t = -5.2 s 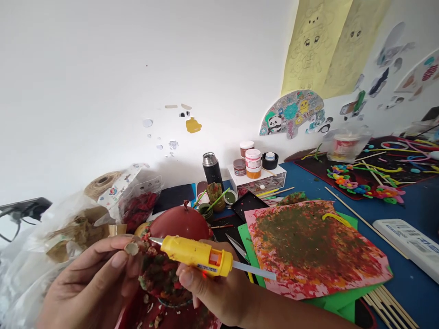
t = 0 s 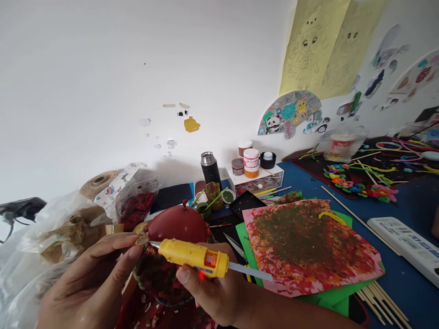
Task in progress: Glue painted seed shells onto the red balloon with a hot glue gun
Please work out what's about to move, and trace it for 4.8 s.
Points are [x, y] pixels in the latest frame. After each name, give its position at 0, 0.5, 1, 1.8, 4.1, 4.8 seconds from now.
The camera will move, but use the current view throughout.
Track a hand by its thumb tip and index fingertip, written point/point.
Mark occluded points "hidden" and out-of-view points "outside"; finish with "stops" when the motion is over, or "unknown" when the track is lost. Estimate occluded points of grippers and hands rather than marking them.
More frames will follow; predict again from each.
yellow hot glue gun: [193, 257] [192, 257] [207, 236] [202, 239] [215, 232] [215, 234]
red balloon with seed shells: [173, 238] [173, 238] [173, 238] [173, 238] [173, 238] [169, 249]
right hand: [171, 273]/[177, 289] [171, 269]/[164, 280] [191, 240]/[188, 266] [183, 246]/[184, 269] [197, 238]/[195, 264] [198, 236]/[193, 255]

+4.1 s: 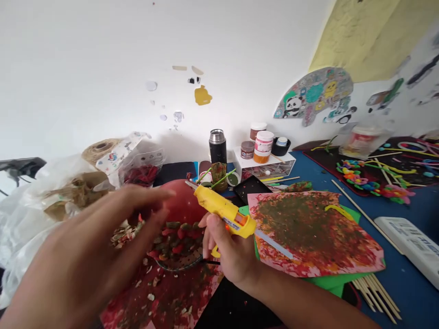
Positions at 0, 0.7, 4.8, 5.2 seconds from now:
yellow hot glue gun: [224, 211] [224, 213] [215, 235] [220, 231]
red balloon with seed shells: [177, 218] [172, 222] [164, 225] [173, 220]
left hand: [163, 206]/[175, 198] [180, 183]/[184, 189] [134, 269]/[134, 234] [168, 241]/[156, 205]
right hand: [207, 215]/[198, 240] [208, 213]/[198, 231] [188, 246]/[189, 254] [195, 239]/[192, 251]

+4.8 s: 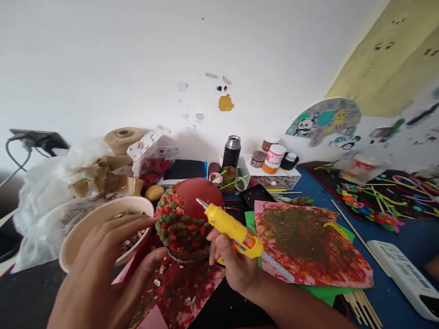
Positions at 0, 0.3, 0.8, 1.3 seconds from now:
left hand: [155, 251]/[155, 219] [184, 231]/[175, 196] [154, 220]/[159, 189] unknown

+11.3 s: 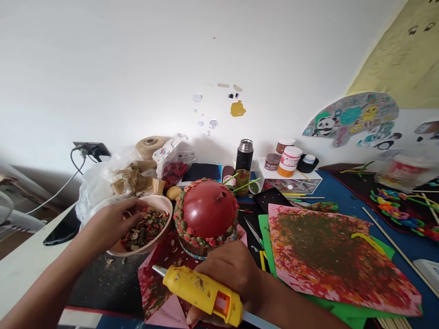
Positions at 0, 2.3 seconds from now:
yellow hot glue gun: [203, 293] [188, 283]
left hand: [145, 210]/[146, 210] [145, 212]/[155, 211]
right hand: outside/[189, 282] [163, 301]/[182, 273]

